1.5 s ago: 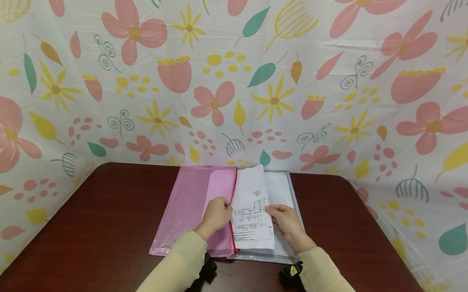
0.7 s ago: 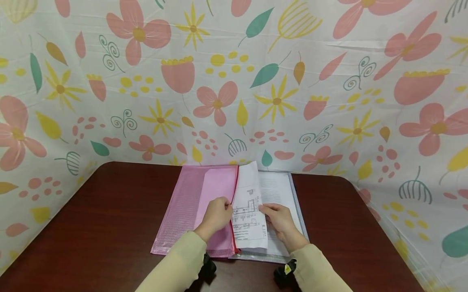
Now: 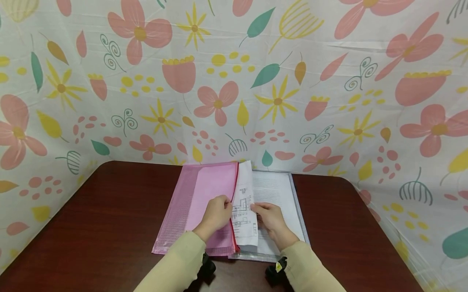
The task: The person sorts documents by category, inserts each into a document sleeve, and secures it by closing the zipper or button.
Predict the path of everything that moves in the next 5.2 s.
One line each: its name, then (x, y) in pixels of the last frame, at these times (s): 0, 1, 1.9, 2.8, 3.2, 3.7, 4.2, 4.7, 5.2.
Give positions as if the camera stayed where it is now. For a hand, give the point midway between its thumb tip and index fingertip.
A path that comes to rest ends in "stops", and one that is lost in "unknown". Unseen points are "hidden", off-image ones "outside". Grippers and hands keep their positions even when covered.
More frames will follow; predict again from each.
white paper sheet with diagram: (222, 205) (213, 205) (205, 205) (204, 205) (202, 206) stops
left hand: (239, 204) (240, 203) (241, 205) (241, 202) (239, 203) (247, 225) (245, 232) stops
right hand: (258, 205) (250, 204) (242, 207) (243, 224) (244, 239) (253, 255) stops

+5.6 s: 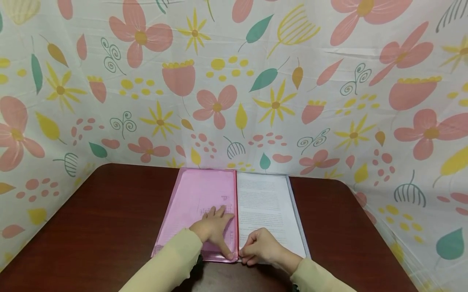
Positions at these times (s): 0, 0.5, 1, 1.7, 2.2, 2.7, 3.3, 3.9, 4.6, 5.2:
right hand: (248, 254) (247, 244) (247, 241) (247, 230) (247, 223) (246, 217) (246, 209) (246, 203) stops

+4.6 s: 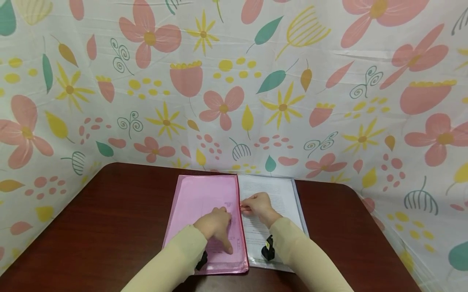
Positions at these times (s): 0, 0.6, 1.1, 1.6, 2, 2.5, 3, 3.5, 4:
left hand: (239, 237) (242, 227) stops
right hand: (249, 204) (249, 205) (249, 200) (249, 194) (249, 191) (250, 186) (250, 179) (252, 169) (251, 181)

